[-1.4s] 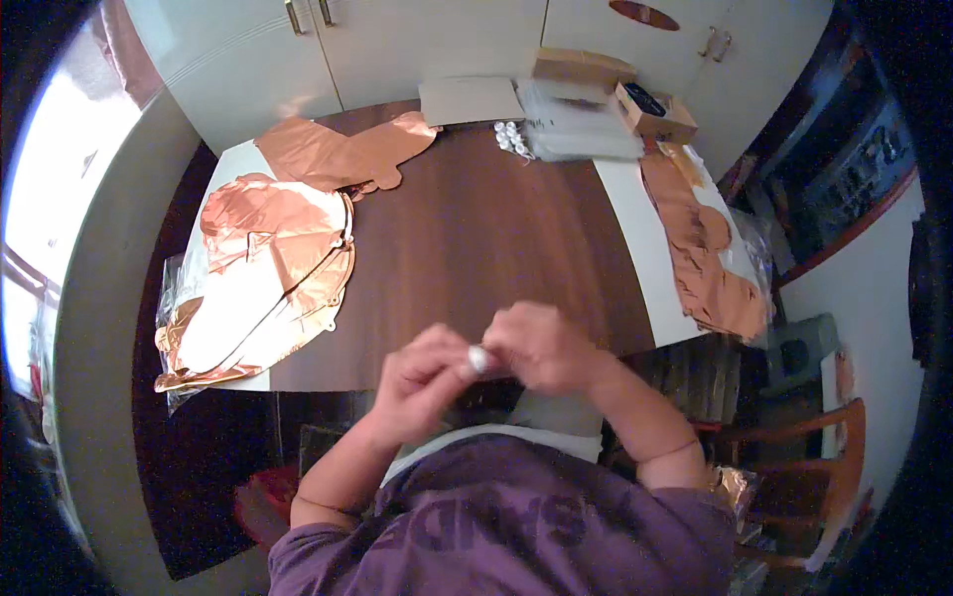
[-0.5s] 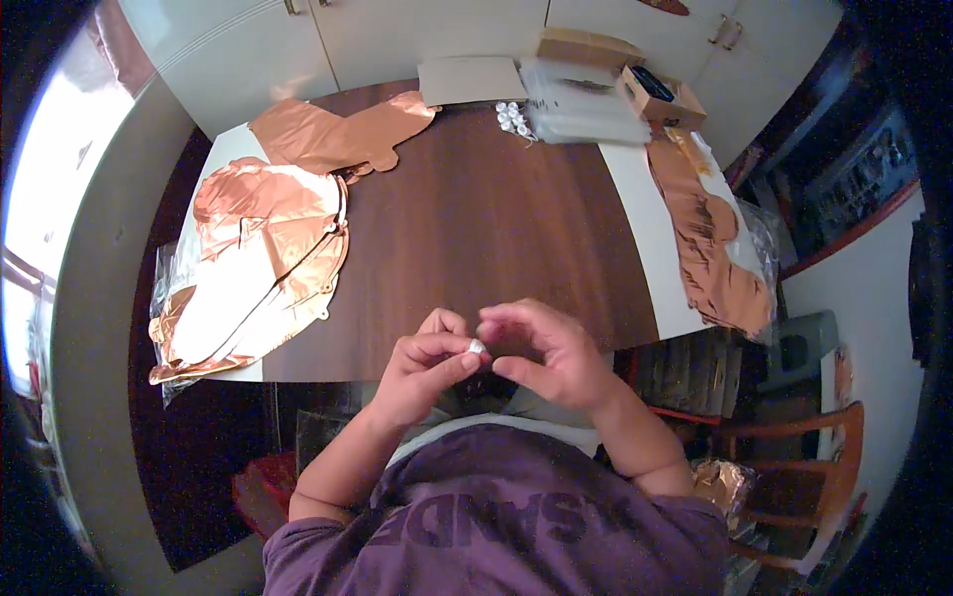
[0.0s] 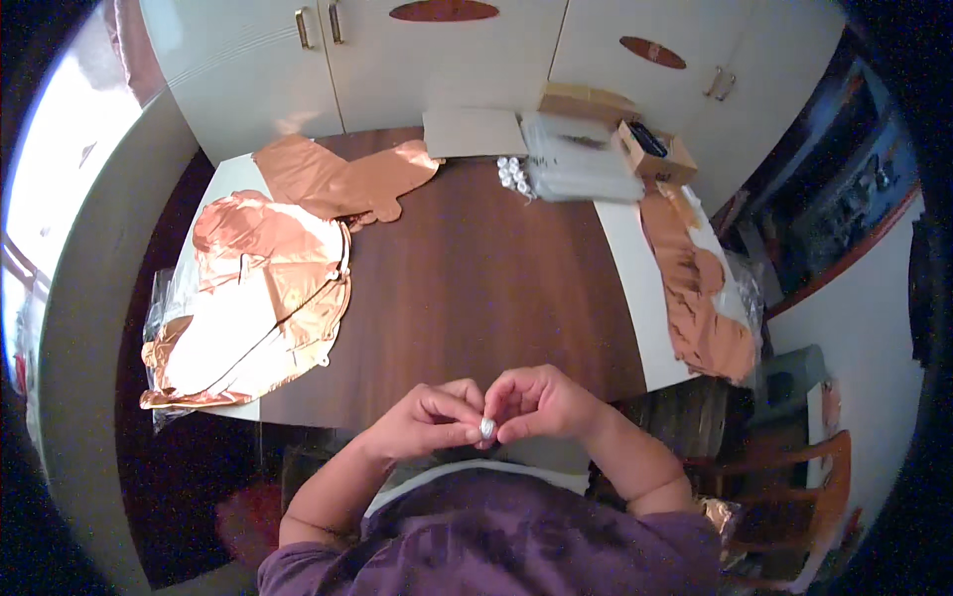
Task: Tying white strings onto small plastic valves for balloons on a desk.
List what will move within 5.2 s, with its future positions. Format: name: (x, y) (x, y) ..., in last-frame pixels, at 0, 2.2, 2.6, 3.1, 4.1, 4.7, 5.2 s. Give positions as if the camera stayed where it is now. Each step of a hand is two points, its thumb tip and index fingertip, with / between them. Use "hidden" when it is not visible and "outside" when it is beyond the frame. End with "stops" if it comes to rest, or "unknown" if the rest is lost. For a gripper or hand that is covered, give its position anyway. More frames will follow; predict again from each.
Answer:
white ribbon coil: hidden hidden (457, 451) (455, 440) hidden (492, 442) (479, 440)
left hand: (479, 438)/(489, 433) (443, 468)/(441, 463) (448, 465)/(448, 462) (443, 454)/(444, 450) (460, 471)/(467, 467) (462, 463)/(472, 456) (455, 419)/(471, 402)
right hand: (504, 437)/(493, 414) (467, 459)/(469, 456) (466, 443)/(467, 443) (468, 430)/(463, 434) (488, 458)/(488, 457) (496, 385)/(497, 396) (503, 493)/(503, 491)

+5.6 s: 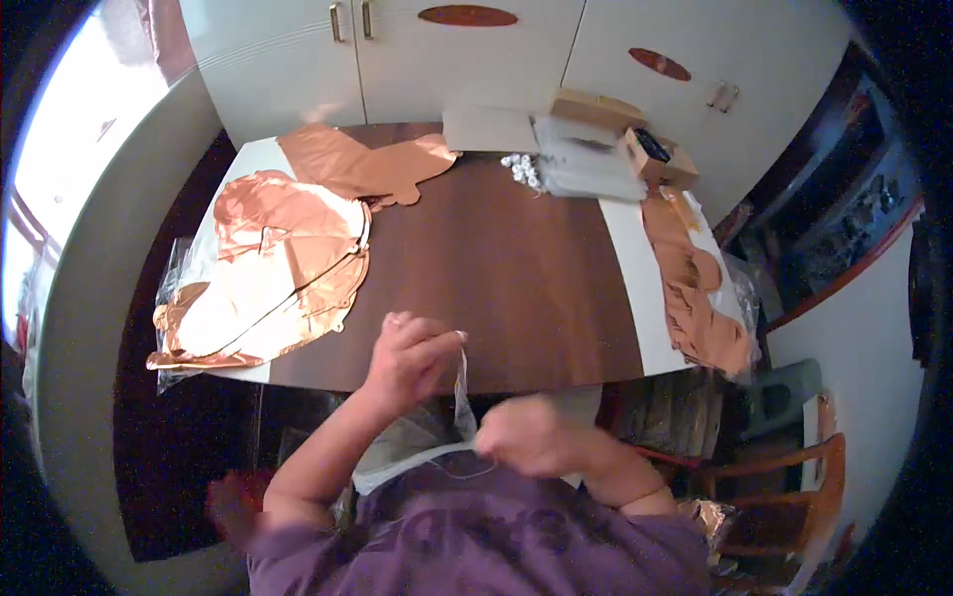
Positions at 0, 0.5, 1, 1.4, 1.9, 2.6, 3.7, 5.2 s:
white ribbon coil: (463, 380) (459, 370) (496, 419) (498, 405) (507, 408) (486, 375) (521, 411) (490, 364)
left hand: (450, 373)/(466, 360) (443, 387)/(458, 377) (460, 411)/(478, 400) (473, 414)/(491, 407) (479, 415)/(498, 408) (469, 400)/(492, 395) (486, 410)/(513, 404) (480, 371)/(486, 365)
right hand: (501, 418)/(498, 422) (483, 436)/(481, 438) (482, 405)/(483, 407) (503, 388)/(505, 398) (512, 417)/(511, 417) (511, 412)/(510, 414) (516, 382)/(517, 387) (495, 366)/(505, 366)

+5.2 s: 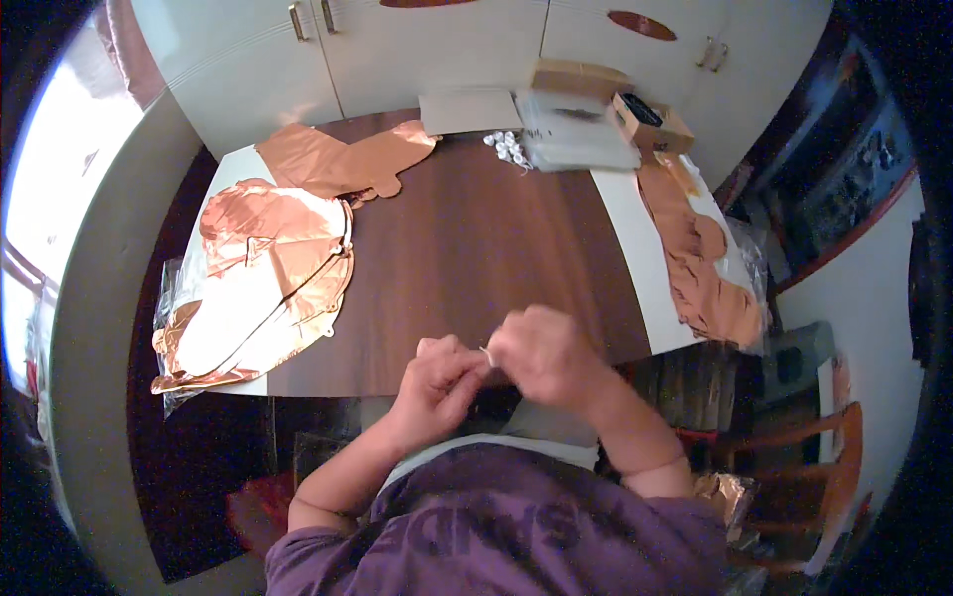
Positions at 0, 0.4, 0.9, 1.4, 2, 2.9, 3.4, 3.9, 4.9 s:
white ribbon coil: (488, 358) (491, 354) (496, 379) (496, 387) (496, 181) hidden hidden hidden hidden
left hand: (478, 366)/(485, 358) (482, 373)/(490, 361) (496, 389)/(495, 387) (494, 393)/(495, 396) (445, 289)/(446, 273) (441, 519)/(481, 483) outside (270, 537)/(341, 510) (467, 430)/(465, 427)
right hand: (493, 361)/(504, 359) (493, 368)/(515, 373) (520, 379)/(520, 362) (507, 392)/(503, 384) (499, 189)/(505, 186) (497, 410)/(497, 399) (478, 452)/(481, 442) (482, 444)/(483, 439) (484, 405)/(483, 410)

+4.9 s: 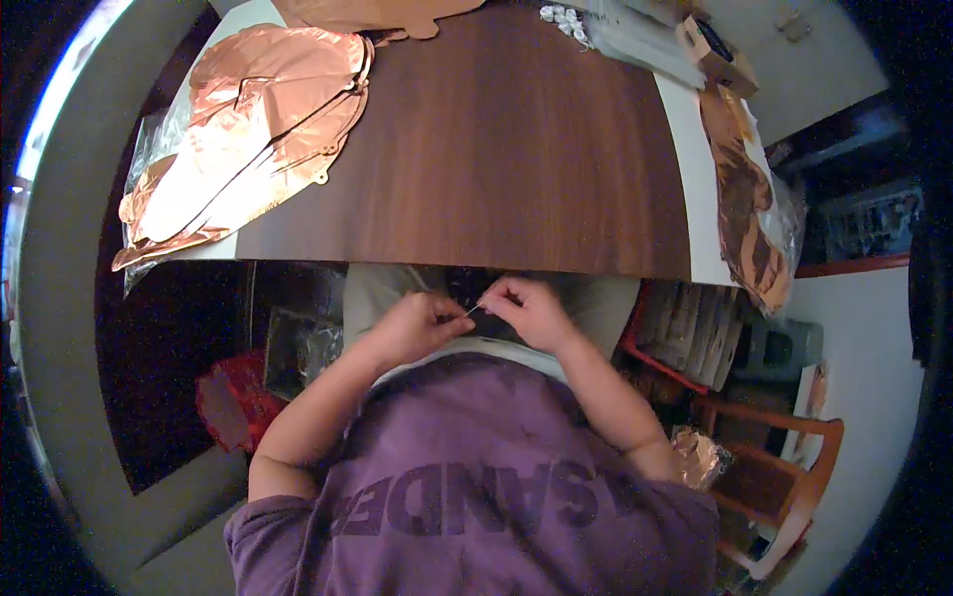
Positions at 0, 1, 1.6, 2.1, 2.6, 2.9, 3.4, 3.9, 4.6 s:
white ribbon coil: (472, 310) hidden (556, 306) (563, 311) (573, 309) (550, 293) (557, 279) (553, 283) (561, 285)
left hand: (466, 326)/(464, 323) (497, 317)/(513, 318) (506, 323)/(525, 319) (504, 309)/(528, 304) (521, 301)/(549, 293) (511, 275)/(540, 266) (517, 271)/(545, 262) (521, 282)/(537, 271) (534, 294)/(545, 287)
right hand: (489, 299)/(487, 305) (514, 342)/(514, 331) (542, 298)/(550, 297) (550, 270)/(546, 280) (560, 275)/(559, 282) (552, 283)/(548, 292) (546, 286)/(547, 293) (541, 281)/(546, 283) (562, 254)/(563, 265)

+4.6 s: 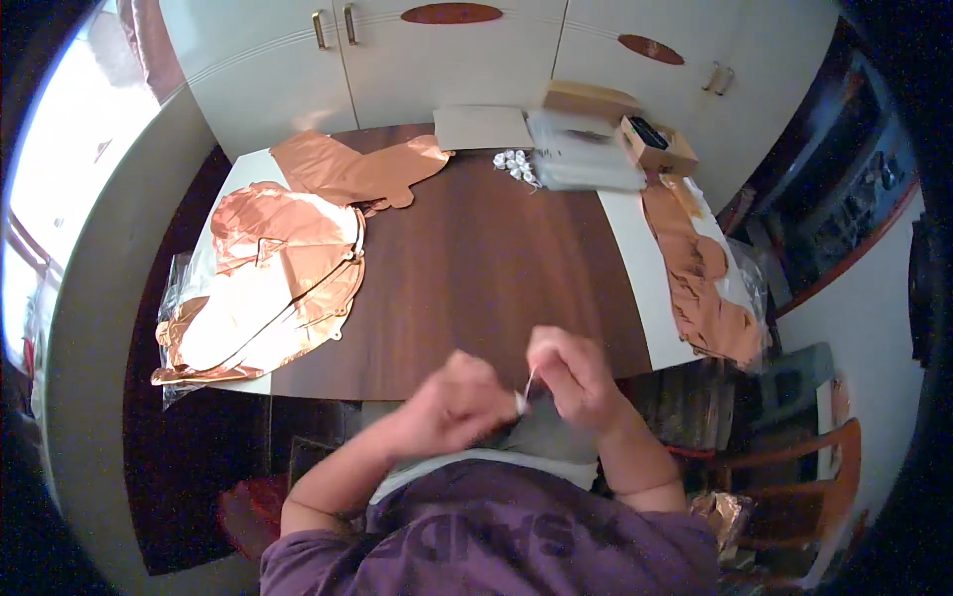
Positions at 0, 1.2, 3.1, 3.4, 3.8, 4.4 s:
white ribbon coil: (521, 402) (486, 357) (492, 394) (496, 382) (507, 324) (508, 176)
left hand: (502, 411)/(509, 405) (479, 384)/(490, 377) (480, 401)/(489, 400) (486, 388)/(492, 391) (503, 333)/(506, 335) (472, 304)/(475, 305)
right hand: (518, 381)/(523, 387) (495, 397)/(505, 399) (500, 385)/(509, 370) (503, 389)/(503, 376) (515, 319)/(516, 309) (511, 182)/(517, 180)

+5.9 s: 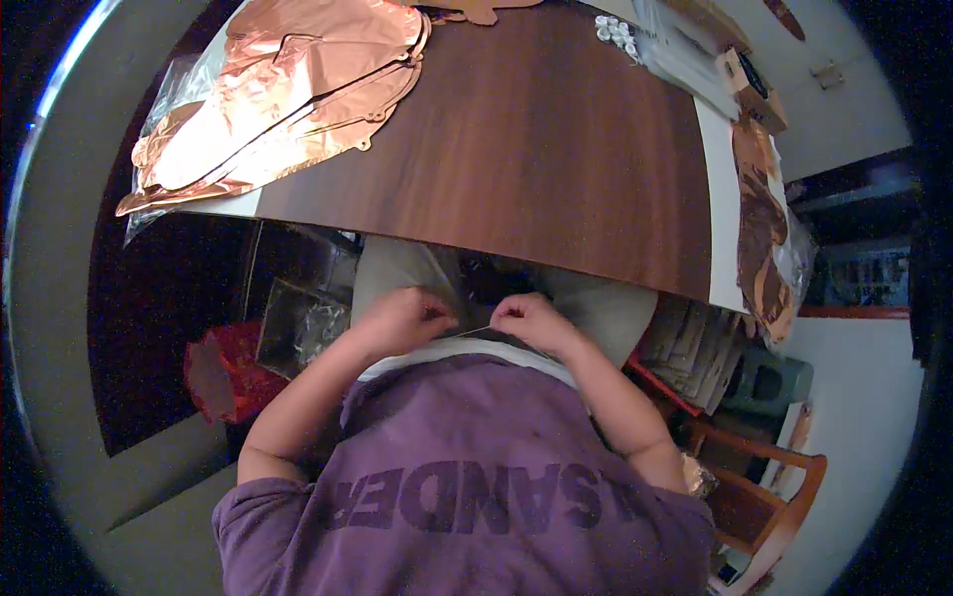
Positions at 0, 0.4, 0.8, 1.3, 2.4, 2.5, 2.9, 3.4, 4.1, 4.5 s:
white ribbon coil: (474, 329) (478, 328) (488, 325) (543, 299) (569, 318) (532, 233) (572, 326) (572, 300) (546, 232) (567, 305)
left hand: (453, 326)/(450, 322) (494, 320)/(494, 317) (496, 273)/(510, 282) (526, 293)/(533, 285) (528, 311)/(555, 305) (520, 275)/(548, 265) (524, 311)/(557, 307) (529, 294)/(552, 284) (524, 266)/(545, 260) (542, 305)/(563, 300)
right hand: (492, 324)/(494, 323) (524, 301)/(489, 292) (520, 311)/(520, 310) (552, 324)/(551, 326) (569, 292)/(570, 292) (549, 323)/(548, 324) (580, 286)/(580, 293) (591, 296)/(583, 302) (553, 341)/(554, 345) (570, 287)/(569, 296)

